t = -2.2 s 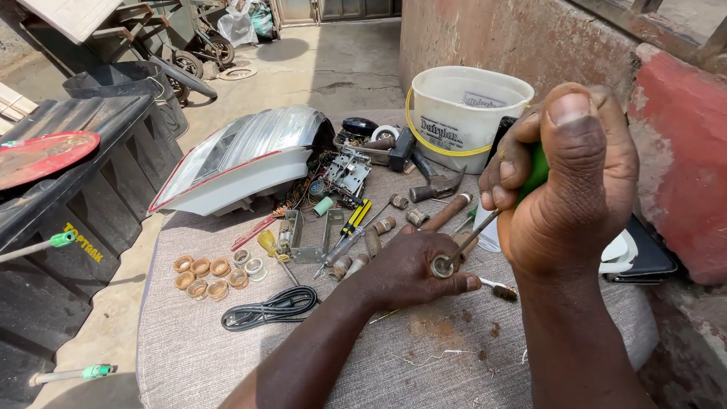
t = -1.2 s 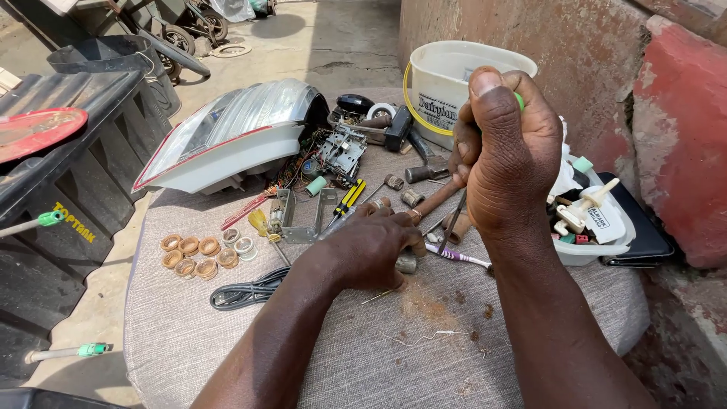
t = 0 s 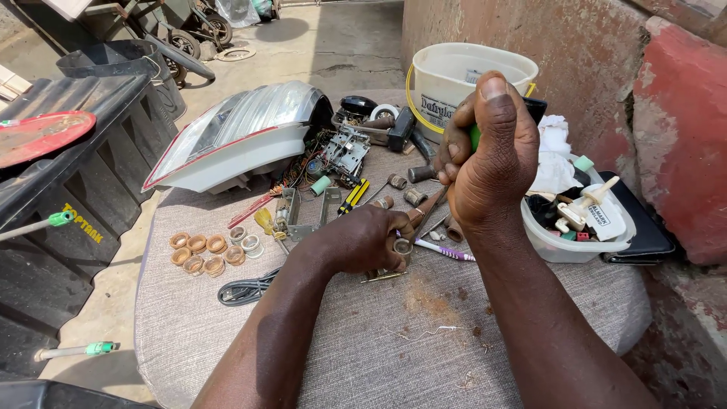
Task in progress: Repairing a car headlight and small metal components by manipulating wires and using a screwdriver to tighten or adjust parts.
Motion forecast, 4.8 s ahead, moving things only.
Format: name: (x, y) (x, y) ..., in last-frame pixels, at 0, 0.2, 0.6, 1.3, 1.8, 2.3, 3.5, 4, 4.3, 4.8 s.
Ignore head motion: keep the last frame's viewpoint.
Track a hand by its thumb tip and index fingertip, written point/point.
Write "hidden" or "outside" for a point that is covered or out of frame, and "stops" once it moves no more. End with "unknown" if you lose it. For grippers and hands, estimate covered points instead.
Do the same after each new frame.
green-handled screwdriver: (460, 161) (450, 165) (436, 164) (466, 158) (447, 167) (490, 147) (540, 139) (532, 143) (525, 145) (459, 205)
short metal pipe fitting: (401, 247) (401, 247) (401, 246) (410, 235) (391, 216) (371, 197) (483, 343) (492, 355) (482, 334) (349, 189)
thin brass pin tool: (384, 276) (384, 276) (384, 276) (384, 276) (384, 276) (384, 276) (384, 276) (550, 356) hidden hidden
left hand: (401, 269)/(409, 245) (402, 269)/(406, 247) (404, 270)/(403, 246) (418, 256)/(412, 238) (437, 229)/(434, 233) (406, 202)/(383, 209) (484, 362)/(506, 352) (510, 401)/(502, 352) (506, 380)/(487, 357) (385, 188)/(369, 197)
right hand: (500, 81)/(463, 124) (473, 91)/(448, 129) (428, 90)/(410, 127) (506, 80)/(484, 118) (440, 113)/(431, 147) (607, 82)/(539, 117) (588, 63)/(551, 96) (577, 65)/(537, 100) (565, 62)/(526, 100) (411, 157)/(414, 163)

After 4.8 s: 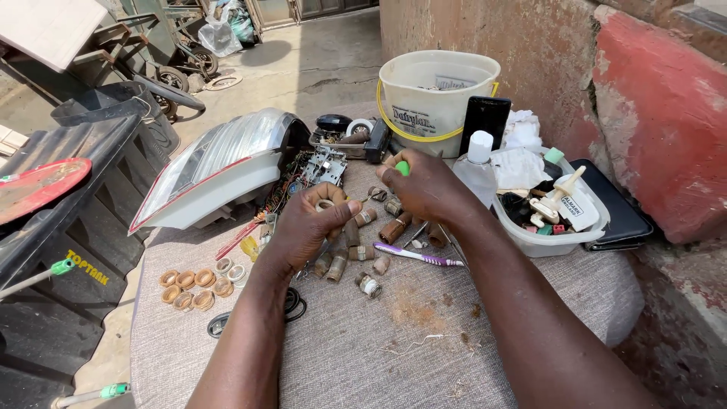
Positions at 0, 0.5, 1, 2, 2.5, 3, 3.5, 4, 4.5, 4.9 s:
green-handled screwdriver: (429, 210) (425, 243) (419, 246) (419, 246) (419, 246) (419, 246) (419, 246) (423, 241) (388, 189) (400, 132)
short metal pipe fitting: (325, 207) (329, 208) (327, 196) (336, 201) (333, 199) (331, 200) (331, 200) (334, 200) (317, 200) (288, 185)
thin brass pin tool: hidden hidden hidden (365, 182) (365, 185) (361, 202) (385, 250) (405, 271) stops
left hand: (359, 201)/(346, 212) (362, 200)/(350, 213) (336, 218)/(347, 182) (353, 211)/(355, 189) (351, 206)/(351, 191) (343, 202)/(350, 190) (341, 205)/(351, 191) (345, 208)/(351, 192) (343, 197)/(332, 201) (310, 177)/(305, 178)
right hand: (383, 168)/(389, 172) (372, 210)/(358, 207) (361, 191)/(357, 189) (367, 184)/(357, 182) (365, 183)/(357, 184) (371, 201)/(355, 197) (394, 250)/(389, 252) (401, 217)/(408, 201) (391, 144)/(394, 125) (449, 85)/(460, 103)

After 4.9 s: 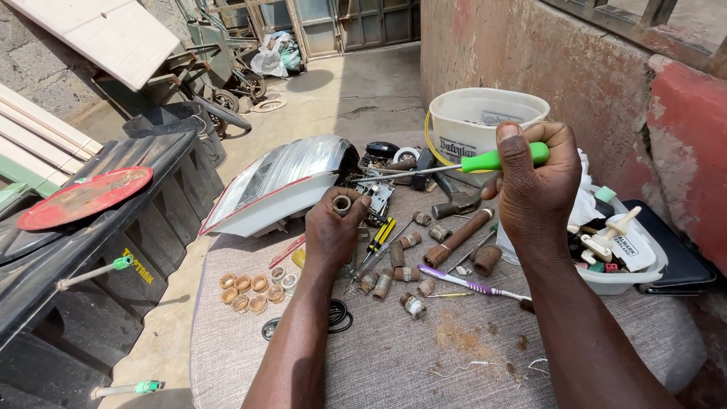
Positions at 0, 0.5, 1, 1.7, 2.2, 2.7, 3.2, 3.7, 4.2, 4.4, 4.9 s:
green-handled screwdriver: (468, 165) (424, 191) (429, 200) (434, 203) (502, 214) (508, 229) (526, 256) (526, 291) (549, 307) (531, 307) (491, 298)
short metal pipe fitting: (342, 204) (335, 205) (340, 212) (338, 211) (381, 231) (373, 220) (397, 225) (398, 234) (416, 251) (411, 248) (405, 249)
left hand: (363, 198)/(358, 200) (365, 193)/(352, 206) (371, 200)/(354, 217) (373, 199)/(357, 217) (423, 239)/(393, 242) (412, 214)/(391, 229) (432, 230)/(413, 230) (401, 259)/(415, 243) (435, 270)/(425, 256) (443, 261)/(422, 260) (434, 264)/(411, 259)
right hand: (509, 124)/(518, 141) (444, 162)/(468, 169) (450, 169)/(443, 187) (459, 174)/(438, 189) (522, 186)/(490, 209) (523, 217)/(481, 234) (556, 259)/(534, 255) (526, 308)/(511, 277) (555, 315)/(547, 315) (517, 308)/(522, 312) (515, 324)/(480, 289)

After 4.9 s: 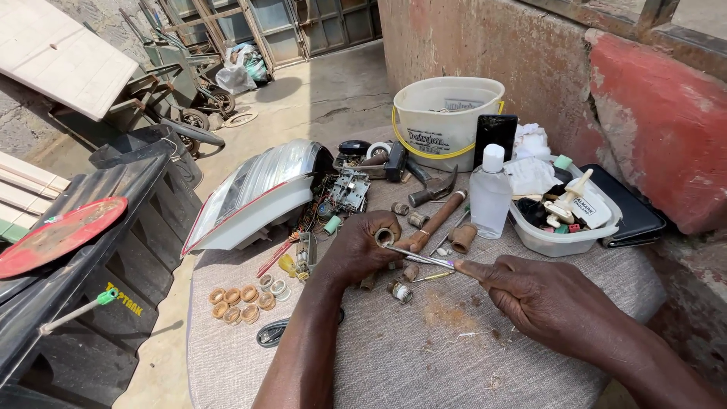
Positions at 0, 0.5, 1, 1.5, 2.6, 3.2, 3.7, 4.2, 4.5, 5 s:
green-handled screwdriver: (463, 268) (466, 272) (459, 274) (465, 271) (444, 278) (449, 280) (490, 287) (491, 291) (480, 289) (456, 294)
short metal pipe fitting: (384, 237) (387, 243) (394, 240) (387, 240) (377, 226) (378, 229) (398, 247) (399, 247) (391, 240) (380, 225)
left hand: (413, 247)/(391, 246) (423, 256)/(400, 258) (428, 247)/(405, 253) (421, 246)/(395, 249) (410, 218)/(390, 232) (411, 227)/(389, 234) (433, 260)/(407, 259) (434, 251)/(412, 254) (425, 236)/(405, 247) (412, 214)/(393, 230)
right hand: (493, 292)/(458, 265) (497, 287)/(459, 265) (481, 293)/(448, 265) (500, 287)/(460, 264) (460, 291)/(431, 265) (462, 291)/(433, 265) (512, 296)/(475, 277) (506, 295)/(462, 279) (485, 291)/(454, 273) (462, 294)/(426, 272)

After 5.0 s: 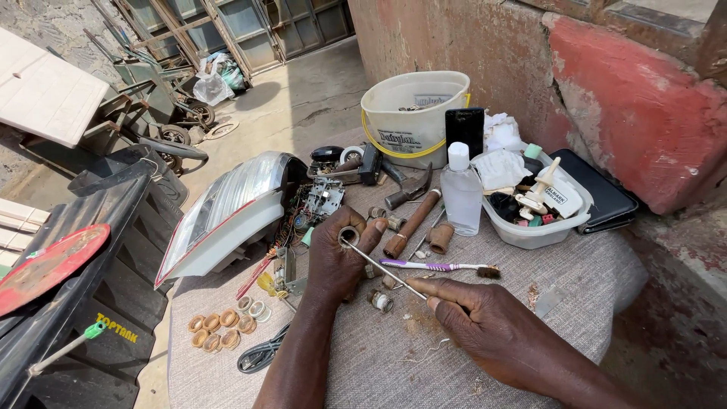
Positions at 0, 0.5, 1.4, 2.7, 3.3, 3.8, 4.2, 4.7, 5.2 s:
green-handled screwdriver: (429, 301) (421, 301) (432, 310) (435, 281) (455, 288) (442, 291) (457, 275) (465, 289) (477, 298)
short metal pipe fitting: (349, 236) (340, 237) (347, 235) (362, 228) (377, 248) (361, 241) (369, 236) (387, 246) (394, 246)
left hand: (381, 221)/(363, 239) (373, 222)/(353, 239) (376, 211)/(363, 233) (385, 226)/(374, 215) (406, 237)/(381, 242) (393, 223)/(367, 227) (392, 236)/(388, 233) (400, 253)/(404, 252) (421, 249)/(408, 241)
right hand: (434, 301)/(399, 281) (421, 301)/(392, 281) (434, 313)/(405, 286) (451, 299)/(421, 261) (494, 326)/(442, 282) (460, 309)/(430, 277) (484, 314)/(451, 263) (489, 326)/(455, 279) (481, 303)/(446, 279)

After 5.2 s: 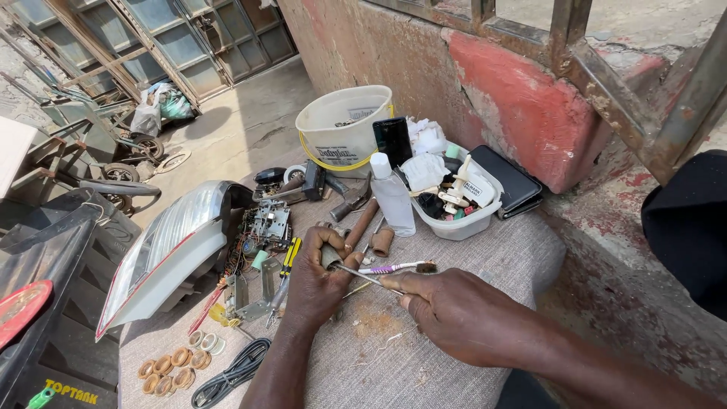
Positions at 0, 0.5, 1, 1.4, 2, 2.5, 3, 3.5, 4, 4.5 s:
green-handled screwdriver: (407, 295) (399, 282) (401, 283) (405, 282) (397, 293) (398, 281) (406, 290) (403, 278) (404, 292) (412, 299)
short metal pipe fitting: (331, 259) (327, 258) (321, 259) (322, 255) (322, 258) (319, 254) (333, 260) (317, 253) (328, 259) (323, 259)
left hand: (357, 257)/(343, 252) (348, 257)/(337, 246) (345, 251)/(336, 246) (346, 249)/(336, 230) (345, 251)/(338, 233) (344, 249)/(332, 226) (352, 256)/(347, 234) (340, 249)/(330, 219) (347, 257)/(341, 223) (338, 272)/(334, 255)
right hand: (409, 299)/(380, 282) (428, 307)/(391, 275) (419, 303)/(382, 280) (431, 319)/(396, 276) (424, 325)/(385, 282) (431, 319)/(389, 274) (439, 316)/(390, 280) (429, 310)/(394, 269) (447, 320)/(392, 280) (412, 309)/(389, 284)

